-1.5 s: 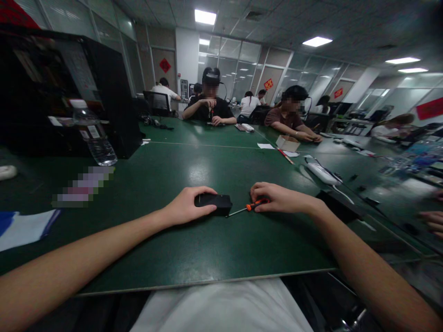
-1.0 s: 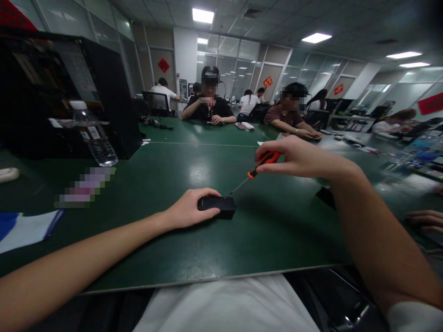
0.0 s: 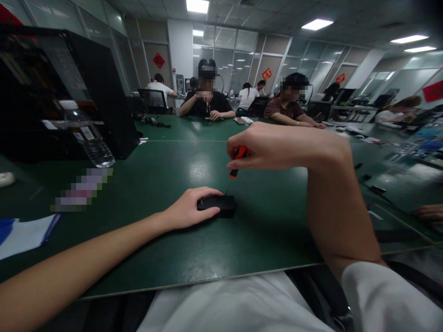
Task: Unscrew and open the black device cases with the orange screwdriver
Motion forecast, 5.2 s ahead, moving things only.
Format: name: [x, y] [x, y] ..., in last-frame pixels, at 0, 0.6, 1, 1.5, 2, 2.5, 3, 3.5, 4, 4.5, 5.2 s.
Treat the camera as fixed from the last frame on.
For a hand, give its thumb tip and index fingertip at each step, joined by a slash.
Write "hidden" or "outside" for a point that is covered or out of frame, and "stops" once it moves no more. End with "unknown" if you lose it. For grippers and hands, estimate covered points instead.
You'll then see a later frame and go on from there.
orange and black screwdriver: [235, 170] [235, 169] [236, 169] [235, 169] [233, 168] [233, 168] [233, 168] [231, 168] [230, 169] [223, 174] [220, 177]
right hand: [229, 167]/[235, 164] [231, 164]/[238, 164] [230, 165]/[237, 164] [234, 169]/[228, 171] [235, 166]/[224, 170] [230, 172]/[216, 162] [231, 172]/[220, 165] [226, 170]/[223, 166] [226, 168]/[221, 165] [225, 168]/[221, 173] [220, 173]/[210, 179]

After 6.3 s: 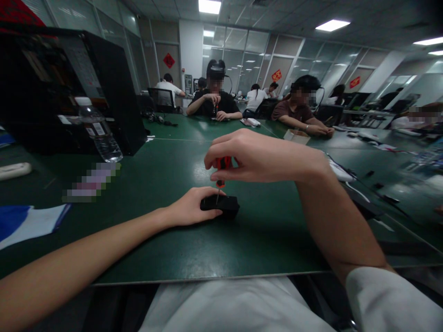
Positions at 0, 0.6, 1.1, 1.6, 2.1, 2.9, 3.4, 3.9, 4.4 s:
orange and black screwdriver: [221, 177] [233, 172] [238, 171] [238, 171] [238, 169] [238, 169] [238, 168] stops
right hand: [219, 176]/[210, 175] [232, 168]/[226, 169] [235, 167]/[231, 166] [236, 166]/[231, 165] [234, 162]/[231, 163] [233, 161]/[231, 163] [231, 161]/[230, 163] [234, 170]/[225, 166] [234, 166]/[226, 167]

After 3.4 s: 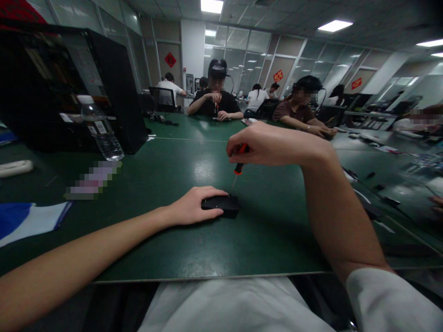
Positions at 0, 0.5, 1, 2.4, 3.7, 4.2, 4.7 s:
orange and black screwdriver: [239, 168] [237, 168] [236, 169] [233, 168] [243, 177] [277, 199] [273, 199]
left hand: [223, 213]/[230, 196] [223, 213]/[229, 197] [223, 213]/[229, 197] [222, 212]/[229, 197] [214, 214]/[226, 201] [229, 214]/[228, 203] [228, 229]/[226, 204]
right hand: [232, 160]/[231, 163] [235, 169]/[226, 165] [235, 165]/[227, 166] [238, 165]/[224, 168] [248, 175]/[241, 178] [286, 203]/[273, 203] [279, 203]/[268, 204]

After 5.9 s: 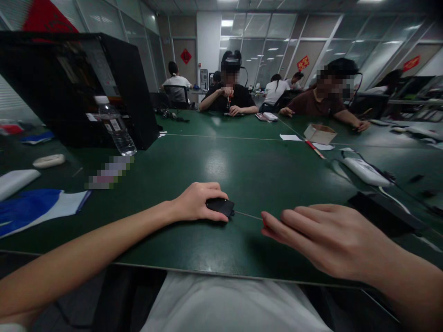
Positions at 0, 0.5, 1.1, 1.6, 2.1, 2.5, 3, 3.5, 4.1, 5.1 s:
orange and black screwdriver: [269, 222] [265, 196] [257, 196] [257, 195] [262, 195] [263, 195] [265, 195] [261, 197] [252, 198] [253, 200]
right hand: [270, 228]/[262, 218] [264, 203]/[270, 197] [252, 202]/[260, 197] [252, 203]/[261, 197] [257, 202]/[268, 195] [258, 204]/[268, 194] [260, 204]/[270, 193] [257, 205]/[267, 194] [248, 205]/[253, 199] [249, 207]/[253, 200]

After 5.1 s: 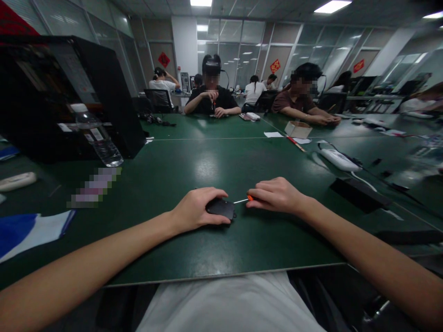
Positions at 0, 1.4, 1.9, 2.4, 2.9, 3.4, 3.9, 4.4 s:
orange and black screwdriver: [252, 197] [238, 199] [235, 198] [246, 189] [238, 194] stops
flat black case lid: [219, 207] [215, 205] [220, 205] [222, 205] [223, 205] [223, 202] [222, 200] [221, 194]
left hand: [231, 224]/[227, 200] [206, 215]/[210, 198] [208, 215]/[213, 198] [210, 214]/[213, 198] [212, 213]/[214, 199] [213, 211]/[214, 196] [211, 197]/[214, 199] [209, 189]/[198, 205]
right hand: [247, 205]/[250, 197] [236, 201]/[228, 196] [234, 201]/[223, 198] [247, 194]/[241, 189] [242, 216]/[234, 197] [237, 215]/[230, 202] [238, 204]/[233, 202] [237, 198]/[233, 199]

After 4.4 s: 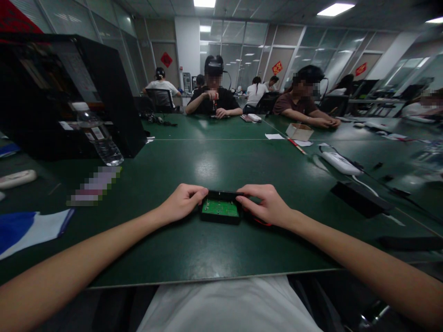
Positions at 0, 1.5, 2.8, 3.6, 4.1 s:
black device case with green circuit board: [221, 211] [221, 211] [220, 214] [326, 169] [323, 171]
flat black case lid: [221, 196] [221, 195] [203, 173] [216, 188] [217, 196]
left hand: [209, 190]/[198, 206] [218, 221]/[221, 185] [195, 171]/[196, 175] [208, 187]/[209, 184] [213, 198]/[221, 196]
right hand: [238, 200]/[234, 200] [238, 199]/[235, 201] [226, 223]/[212, 199] [322, 170]/[330, 166] [223, 203]/[224, 200]

